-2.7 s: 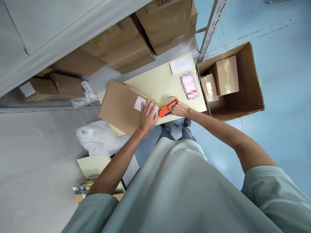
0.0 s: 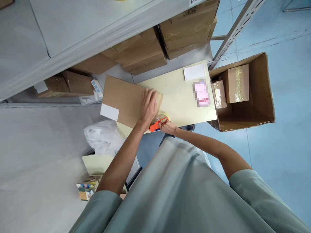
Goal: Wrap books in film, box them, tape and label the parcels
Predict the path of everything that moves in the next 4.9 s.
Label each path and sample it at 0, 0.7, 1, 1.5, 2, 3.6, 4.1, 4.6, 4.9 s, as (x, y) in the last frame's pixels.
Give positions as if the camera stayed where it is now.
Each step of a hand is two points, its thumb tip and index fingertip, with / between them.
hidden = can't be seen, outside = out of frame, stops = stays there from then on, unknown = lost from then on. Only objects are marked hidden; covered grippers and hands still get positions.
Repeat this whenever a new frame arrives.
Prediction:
taped brown cardboard box: (130, 104) (133, 102) (132, 102) (130, 102) (123, 105) (139, 107) (145, 111) (142, 113) (145, 109)
orange and blue tape dispenser: (158, 124) (185, 98) (177, 89) (177, 87) (169, 88) (69, 1) stops
left hand: (156, 99)/(157, 90) (160, 110)/(162, 102) (160, 109)/(161, 101) (160, 110)/(163, 101) (159, 110)/(162, 100) (127, 78)/(120, 71) (123, 92)/(113, 83) (122, 130)/(113, 130) (132, 128)/(117, 121)
right hand: (163, 125)/(160, 125) (185, 103)/(189, 97) (175, 95)/(178, 88) (175, 93)/(179, 87) (164, 93)/(171, 91) unknown

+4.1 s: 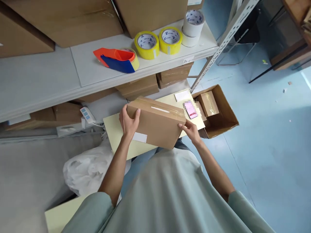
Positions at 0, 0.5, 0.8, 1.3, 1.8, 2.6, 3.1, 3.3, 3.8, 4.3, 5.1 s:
taped brown cardboard box: (155, 123) (153, 126) (155, 122) (155, 122) (155, 123) (153, 123) (148, 118) (149, 121) stops
left hand: (139, 110)/(128, 105) (137, 142)/(127, 144) (144, 140)/(131, 136) (170, 123)/(170, 110) (163, 122)/(157, 112) (131, 131)/(130, 140) (137, 139)/(133, 141) (138, 143)/(135, 143) (153, 112)/(155, 114) (174, 102)/(172, 97) (175, 103)/(174, 98)
right hand: (179, 124)/(178, 118) (182, 125)/(178, 114) (184, 121)/(180, 109) (177, 123)/(175, 108) (176, 123)/(175, 109) (176, 112)/(184, 120) (174, 126)/(172, 124) (176, 130)/(172, 126) (191, 111)/(187, 109) (190, 94)/(188, 93) (187, 95)/(186, 94)

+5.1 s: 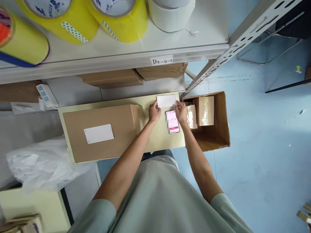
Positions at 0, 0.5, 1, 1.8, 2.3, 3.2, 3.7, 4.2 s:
white adhesive label: (166, 101) (166, 100) (152, 102) (150, 101) (150, 102) (118, 165) outside outside
left hand: (159, 109)/(159, 101) (159, 102)/(159, 99) (147, 97)/(146, 98) (142, 95)/(142, 98) (141, 98)/(142, 99) (92, 180)/(102, 168) outside/(45, 224) outside
right hand: (175, 104)/(175, 101) (174, 99)/(172, 102) (157, 99)/(155, 101) (158, 96)/(158, 103) (158, 96)/(159, 103) (100, 172)/(113, 163) outside/(49, 218) outside/(28, 206)

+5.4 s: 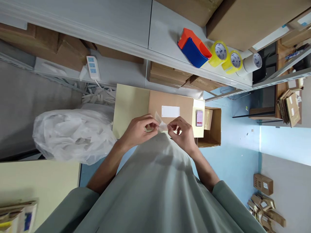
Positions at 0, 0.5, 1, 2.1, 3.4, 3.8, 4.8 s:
white adhesive label: (163, 126) (167, 116) (170, 117) (183, 119) (169, 112) stops
label backing paper: (158, 120) (130, 111) (44, 88) hidden hidden hidden hidden
left hand: (156, 127)/(157, 130) (112, 113)/(113, 111) (73, 98)/(59, 82) (186, 116)/(179, 119) (164, 111)/(163, 112) (163, 110)/(162, 111) (174, 118)/(171, 107)
right hand: (169, 127)/(168, 130) (181, 118)/(182, 122) (180, 117)/(181, 121) (197, 124)/(194, 125) (181, 113)/(181, 117) (180, 112)/(178, 115) (173, 120)/(174, 110)

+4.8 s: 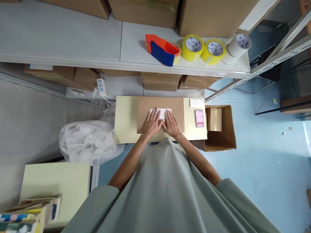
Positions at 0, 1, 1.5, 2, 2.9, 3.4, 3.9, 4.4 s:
taped brown cardboard box: (160, 115) (160, 115) (160, 115) (164, 119) (243, 132) (239, 141) (225, 139) (227, 140)
white adhesive label: (162, 114) (163, 114) (163, 114) (167, 104) hidden hidden hidden hidden
left hand: (163, 120)/(160, 110) (159, 120)/(159, 111) (141, 133)/(136, 126) (141, 124)/(140, 118) (230, 126)/(221, 121) (225, 146)/(223, 145) (220, 148)/(217, 147) (216, 151)/(214, 153)
right hand: (163, 123)/(165, 113) (160, 123)/(163, 114) (187, 132)/(189, 128) (193, 130)/(193, 122) (270, 145)/(260, 137) (254, 140)/(251, 139) (235, 137)/(234, 137) (229, 142)/(224, 141)

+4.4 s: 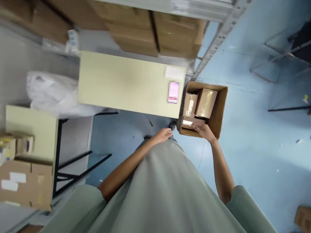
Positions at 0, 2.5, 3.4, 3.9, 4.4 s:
flattened cardboard box with white labels: hidden (130, 173) (42, 192) stops
left hand: (175, 134)/(173, 135) (134, 186)/(136, 187) (25, 205)/(39, 203) (4, 185)/(15, 181) unknown
right hand: (192, 126)/(190, 125) (108, 177)/(108, 175) outside (15, 175)/(19, 173) outside

